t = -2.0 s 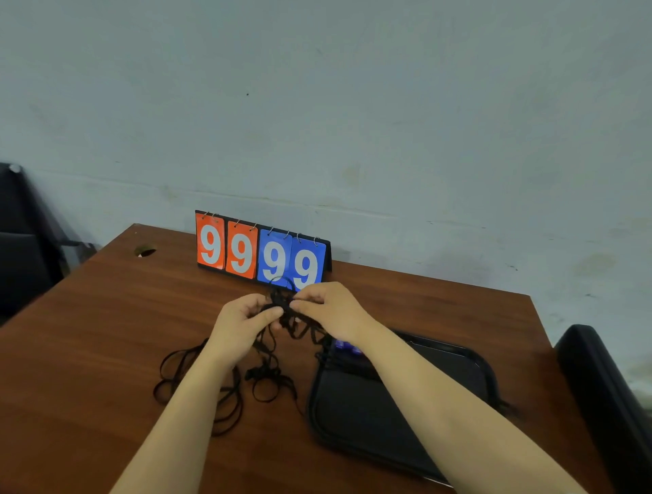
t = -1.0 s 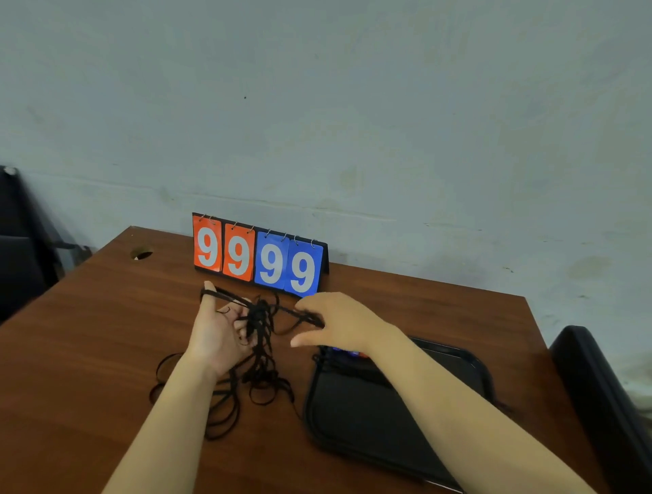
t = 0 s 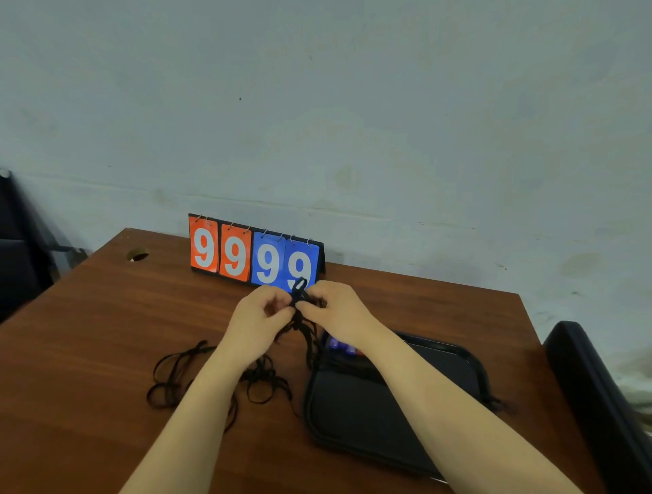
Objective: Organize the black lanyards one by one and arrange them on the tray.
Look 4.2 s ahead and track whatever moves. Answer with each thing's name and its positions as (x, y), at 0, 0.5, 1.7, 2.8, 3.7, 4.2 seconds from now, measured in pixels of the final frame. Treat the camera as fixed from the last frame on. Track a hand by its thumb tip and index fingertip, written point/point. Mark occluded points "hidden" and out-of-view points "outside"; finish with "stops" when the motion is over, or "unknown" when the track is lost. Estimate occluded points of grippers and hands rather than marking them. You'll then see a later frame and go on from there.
black lanyard: (302, 314) (294, 319) (300, 306) (349, 299) (410, 406) (406, 383)
left hand: (289, 305)/(292, 306) (275, 292)/(284, 293) (239, 302)/(243, 296) (316, 280)/(333, 280) (309, 373)/(313, 375) (308, 361)/(304, 366)
right hand: (295, 301)/(304, 313) (309, 303)/(316, 297) (345, 280)/(334, 287) (371, 279)/(351, 282) (522, 440)/(520, 435) (509, 421)/(505, 417)

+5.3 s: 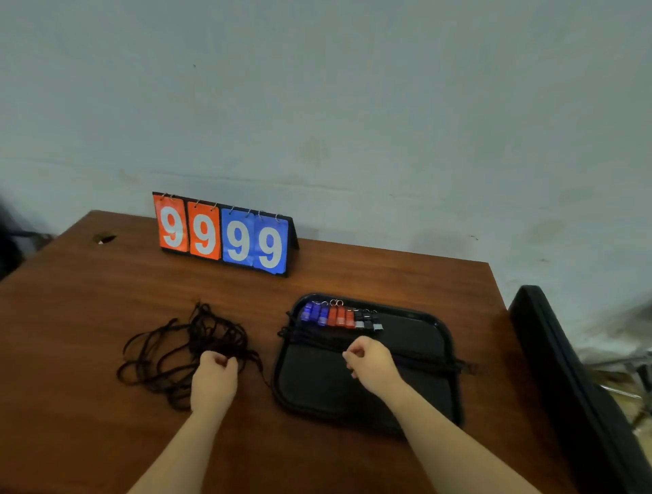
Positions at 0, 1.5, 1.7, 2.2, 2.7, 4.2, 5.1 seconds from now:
black lanyard: (216, 334) (198, 290) (194, 290) (230, 288) (254, 300) (353, 293) (363, 364)
left hand: (229, 357)/(221, 362) (176, 241)/(192, 244) (188, 251)/(210, 243) (205, 307)/(205, 312) (247, 281)/(258, 289) (270, 306)/(267, 323) (274, 349)/(272, 352)
right hand: (346, 352)/(346, 355) (236, 310)/(221, 279) (232, 293)/(228, 263) (252, 269)/(254, 279) (248, 295)/(249, 306) (443, 277)/(442, 273) (460, 383)/(461, 381)

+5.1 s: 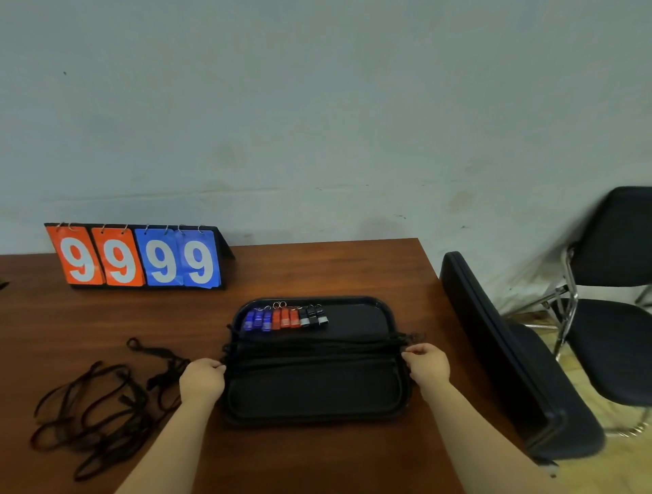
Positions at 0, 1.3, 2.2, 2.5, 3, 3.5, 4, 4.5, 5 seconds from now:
black lanyard: (168, 377) (168, 377) (144, 372) (130, 327) (146, 321) (150, 310) (148, 319) (154, 301) (151, 322)
left hand: (220, 366)/(219, 369) (209, 387)/(190, 384) (150, 379)/(142, 375) (141, 339)/(136, 319) (159, 326)/(147, 315) (118, 314)/(127, 306) (96, 325)/(83, 325) (38, 369)/(43, 363) (132, 308)/(131, 294)
right hand: (406, 355)/(406, 352) (360, 339)/(362, 341) (181, 396)/(180, 389) (155, 332)/(149, 293) (157, 304)/(156, 300) (213, 271)/(207, 269) (230, 262)/(222, 262) (266, 249)/(256, 246) (188, 281)/(187, 270)

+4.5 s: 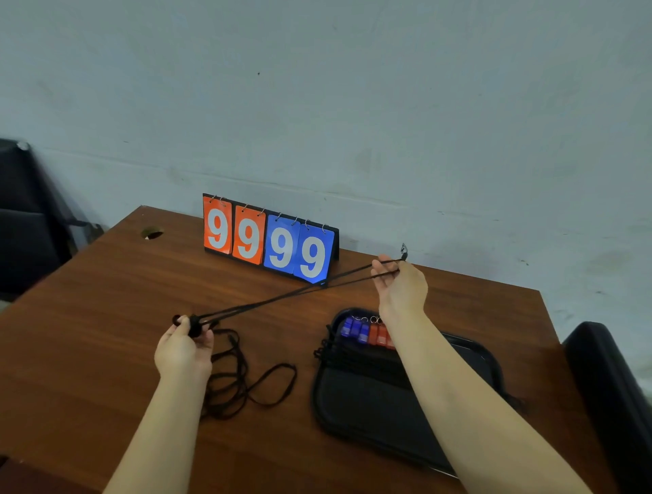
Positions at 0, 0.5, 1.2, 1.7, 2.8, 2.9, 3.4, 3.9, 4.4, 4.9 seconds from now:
black lanyard: (297, 292) (298, 313) (297, 297) (299, 308) (307, 305) (309, 306) (312, 305) (305, 318) (307, 291) (348, 303)
left hand: (189, 318)/(192, 314) (273, 291)/(276, 279) (260, 276)/(265, 273) (297, 286)/(283, 285) (289, 282)/(282, 285) (289, 284)/(268, 288) (306, 289)/(303, 287) (303, 295)/(309, 286) (295, 278)/(298, 272) (342, 290)/(354, 287)
right hand: (395, 268)/(390, 263) (325, 281)/(324, 269) (306, 300)/(308, 319) (294, 305)/(298, 291) (315, 288)/(317, 298) (313, 286)/(315, 298) (312, 284)/(313, 290) (306, 296)/(305, 291) (302, 287)/(309, 286) (351, 295)/(350, 304)

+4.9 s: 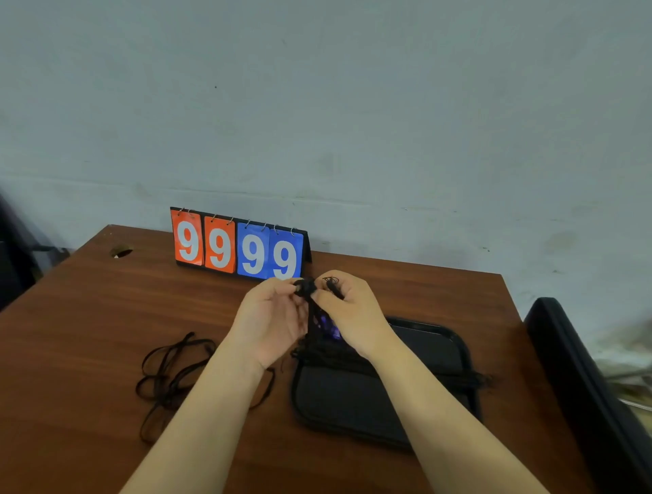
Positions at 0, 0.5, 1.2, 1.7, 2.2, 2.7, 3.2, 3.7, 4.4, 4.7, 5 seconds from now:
black lanyard: (311, 296) (388, 330) (442, 352) (427, 336) (418, 312) (447, 318) (429, 377) (502, 343) (387, 306) (379, 317) (389, 351)
black lanyard: hidden hidden hidden hidden hidden (341, 289) (354, 311) (189, 348) (253, 340) stops
left hand: (302, 284)/(315, 281) (376, 299)/(392, 303) (419, 318)/(441, 327) (409, 317)/(420, 316) (389, 295)/(394, 290) (324, 272)/(346, 287) (391, 313)/(398, 318) (193, 328)/(208, 331) (372, 278)/(400, 286) (302, 297)/(313, 296) (296, 337)/(298, 339)
right hand: (312, 289)/(312, 297) (393, 305)/(399, 320) (449, 333)/(454, 348) (427, 330)/(418, 310) (439, 295)/(437, 300) (467, 287)/(462, 299) (414, 286)/(406, 296) (526, 254)/(507, 258) (381, 271)/(362, 278) (458, 306)/(440, 307) (494, 353)/(487, 349)

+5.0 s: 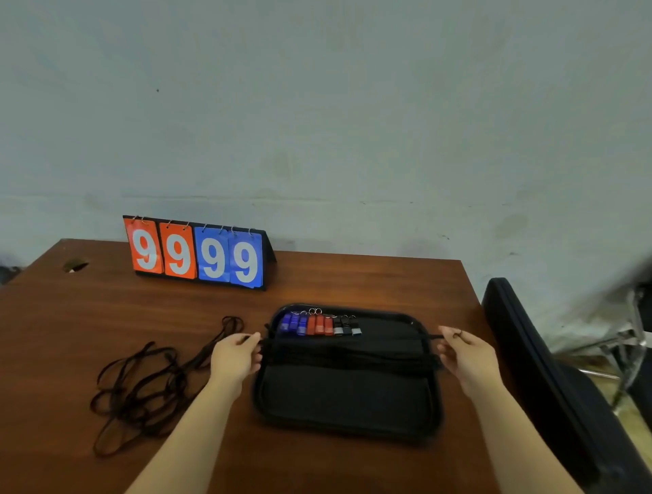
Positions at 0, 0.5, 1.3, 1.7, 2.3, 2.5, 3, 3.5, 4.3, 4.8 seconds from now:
black lanyard: (346, 341) (348, 373) (349, 367) (344, 363) hidden hidden hidden hidden hidden hidden
black lanyard: (215, 339) (215, 339) (215, 339) (215, 339) (215, 339) (216, 339) (188, 301) (230, 297) (261, 295) (275, 296)
left hand: (254, 336)/(256, 338) (263, 360)/(257, 364) (263, 348)/(253, 359) (243, 356)/(244, 363) (195, 376)/(190, 379) (201, 370)/(205, 354) (187, 304)/(191, 299) (232, 278)/(241, 282) (304, 318)/(306, 334) (258, 275)/(275, 278)
right hand: (445, 334)/(440, 331) (443, 389)/(440, 388) (451, 380)/(449, 380) (431, 353)/(435, 350) (271, 363)/(269, 363) (252, 362)/(250, 363) (251, 334)/(250, 338) (220, 295)/(228, 284) (276, 269)/(268, 269) (284, 305)/(284, 295)

